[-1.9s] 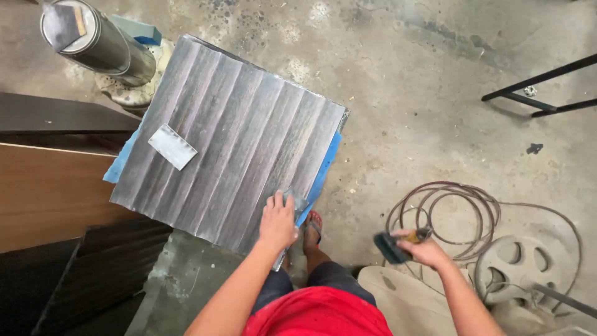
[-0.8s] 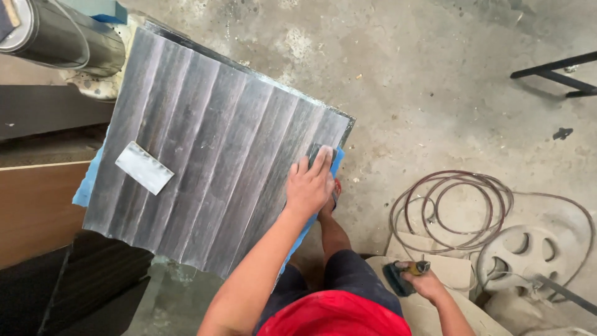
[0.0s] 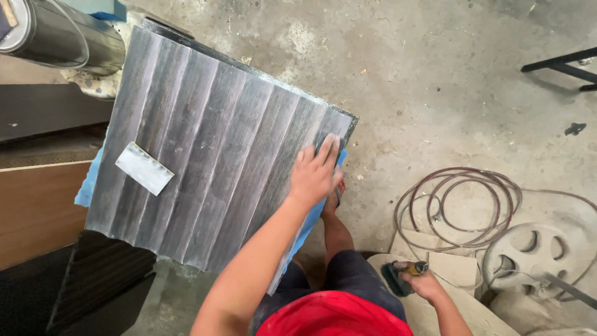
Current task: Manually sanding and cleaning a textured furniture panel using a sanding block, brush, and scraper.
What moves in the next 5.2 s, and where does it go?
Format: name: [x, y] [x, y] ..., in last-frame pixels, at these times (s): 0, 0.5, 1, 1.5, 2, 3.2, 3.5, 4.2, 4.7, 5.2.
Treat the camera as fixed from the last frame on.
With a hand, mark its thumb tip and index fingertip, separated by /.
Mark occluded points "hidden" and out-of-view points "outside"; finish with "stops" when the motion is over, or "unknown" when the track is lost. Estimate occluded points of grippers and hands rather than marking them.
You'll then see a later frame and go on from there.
yellow-handled paintbrush: [402, 274] [403, 274] [403, 274] [407, 277] [410, 278] [427, 268] [427, 284] [417, 286] [404, 300] [405, 310]
dark sanding block with gray sandpaper: [328, 147] [337, 129] [338, 128] [327, 157] [325, 157] [297, 199] [322, 133] [237, 318] [249, 307] [264, 288]
left hand: [338, 166]/[336, 140] [349, 160]/[344, 125] [346, 154]/[343, 126] [334, 177]/[333, 150] [335, 176]/[332, 147] [307, 216]/[305, 192] [328, 155]/[334, 127] outside/[243, 316] [256, 321]/[257, 303] [271, 304]/[272, 284]
right hand: [401, 275]/[394, 266] [402, 274]/[395, 265] [402, 272]/[398, 267] [404, 276]/[400, 267] [408, 277]/[403, 267] [425, 265]/[420, 255] [419, 282]/[415, 271] [408, 286]/[402, 275] [392, 303]/[394, 288] [390, 309]/[394, 297]

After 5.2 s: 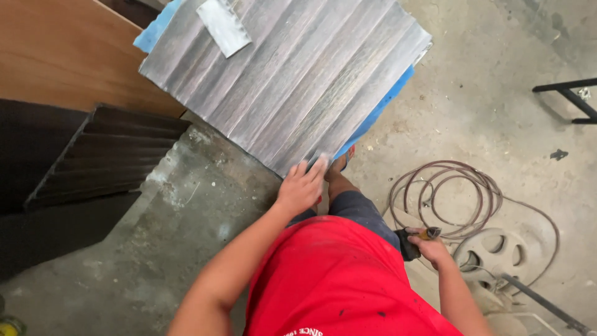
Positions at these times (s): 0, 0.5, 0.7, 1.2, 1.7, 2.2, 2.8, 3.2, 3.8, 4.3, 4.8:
yellow-handled paintbrush: [414, 240] [413, 243] [411, 243] [410, 243] [404, 240] [404, 247] [401, 243] [400, 245] [397, 240] stops
dark sanding block with gray sandpaper: [317, 165] [321, 164] [329, 153] [319, 163] [302, 177] [315, 161] [312, 164] [306, 175] [326, 153] [300, 184] [299, 187]
left hand: [320, 182]/[326, 163] [323, 179]/[328, 161] [331, 172]/[337, 153] [321, 180]/[326, 162] [305, 192]/[311, 174] [317, 174]/[324, 156] [329, 203]/[323, 161] [324, 218]/[317, 172] [342, 193]/[338, 149] [301, 207]/[311, 181] [297, 210]/[308, 185]
right hand: [402, 236]/[404, 230] [402, 241]/[404, 233] [399, 240]/[401, 233] [399, 241]/[402, 234] [393, 238]/[395, 232] [394, 244]/[396, 239] [393, 239]/[395, 235] [392, 241]/[394, 237] [385, 235]/[389, 231] stops

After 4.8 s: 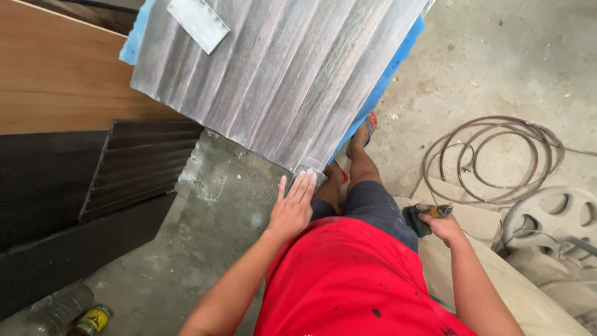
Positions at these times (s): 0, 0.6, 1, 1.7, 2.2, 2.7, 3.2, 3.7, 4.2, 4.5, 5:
dark sanding block with gray sandpaper: [306, 181] [300, 185] [304, 179] [302, 179] [295, 187] [293, 192] [302, 180] [294, 186] [303, 176] [305, 173] [294, 173]
left hand: [308, 205]/[315, 177] [303, 204]/[307, 180] [305, 196]/[306, 175] [304, 197]/[304, 176] [299, 204]/[299, 182] [296, 211]/[301, 188] [305, 198]/[308, 176] [300, 205]/[302, 182] [307, 195]/[309, 171] [307, 192]/[310, 169] [296, 191]/[302, 172]

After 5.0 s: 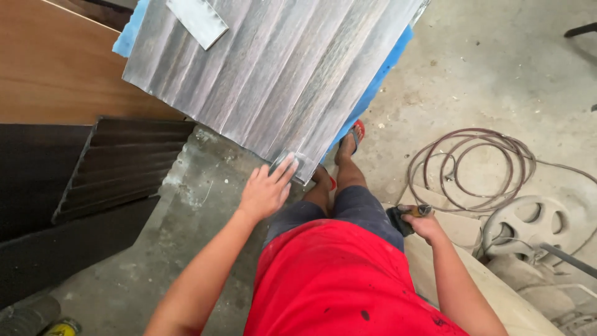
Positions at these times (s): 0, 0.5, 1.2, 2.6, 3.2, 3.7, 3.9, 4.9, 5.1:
yellow-handled paintbrush: [408, 217] [412, 223] [414, 214] [503, 169] [504, 143] [477, 161] [451, 184] [407, 0] [291, 26]
dark sanding block with gray sandpaper: [286, 167] [305, 118] [305, 155] outside outside [385, 57] [331, 141] [301, 165] [260, 174]
left hand: [289, 185]/[295, 166] [304, 141]/[319, 123] [309, 170]/[316, 151] [427, 13]/outside [430, 28]/[444, 5] [377, 80]/[395, 70] [325, 162]/[344, 149] [298, 177]/[298, 159] [252, 183]/[248, 169]
right hand: [396, 215]/[399, 209] [399, 221]/[404, 216] [404, 211]/[407, 205] [500, 158]/[500, 160] [503, 133]/[499, 133] [472, 156]/[471, 153] [447, 180]/[449, 178] outside [278, 11]/[281, 9]

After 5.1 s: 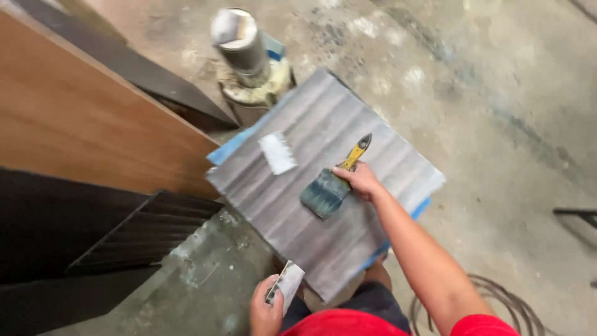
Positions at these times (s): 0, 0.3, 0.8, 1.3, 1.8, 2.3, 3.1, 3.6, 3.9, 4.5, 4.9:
dark sanding block with gray sandpaper: [286, 286] [268, 254] [433, 272] [436, 195] [375, 260] [372, 247] [364, 263] [431, 199] [354, 278] [349, 296] [343, 276]
left hand: [278, 292]/[277, 278] [256, 252]/[262, 245] [372, 271]/[394, 260] [412, 182]/[420, 160] [412, 181]/[419, 159] [413, 180]/[420, 158] [414, 179]/[423, 159] [414, 181]/[422, 161] [412, 182]/[422, 162] [341, 279]/[361, 281] unknown
right hand: [333, 170]/[334, 167] [339, 178]/[354, 163] [429, 274]/[432, 262] [418, 200]/[441, 188] [355, 257]/[379, 248] [355, 256]/[362, 240] [346, 262]/[369, 251] [410, 202]/[435, 196] [340, 274]/[364, 264] [334, 302]/[354, 294] [328, 278]/[351, 263]

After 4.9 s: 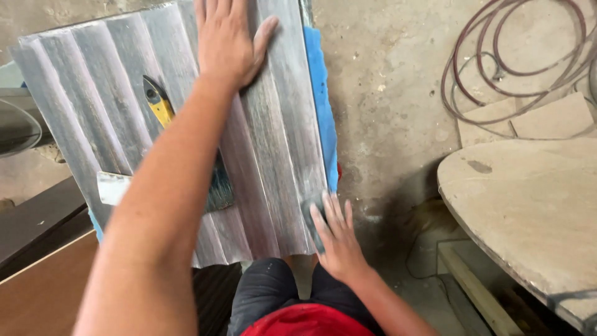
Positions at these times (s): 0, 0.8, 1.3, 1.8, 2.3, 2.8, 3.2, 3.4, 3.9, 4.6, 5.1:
dark sanding block with gray sandpaper: [321, 222] [296, 69] [284, 18] [291, 36] [290, 18] [314, 162] [363, 286] [394, 294] [404, 305] [458, 228] [414, 12]
right hand: [312, 236]/[312, 206] [288, 100]/[291, 56] [279, 54]/outside [286, 60]/[285, 6] [284, 46]/outside [306, 181]/[307, 137] [368, 304]/[365, 281] [394, 302]/[393, 285] [408, 315]/[416, 303] [444, 234]/[449, 226] [405, 37]/outside

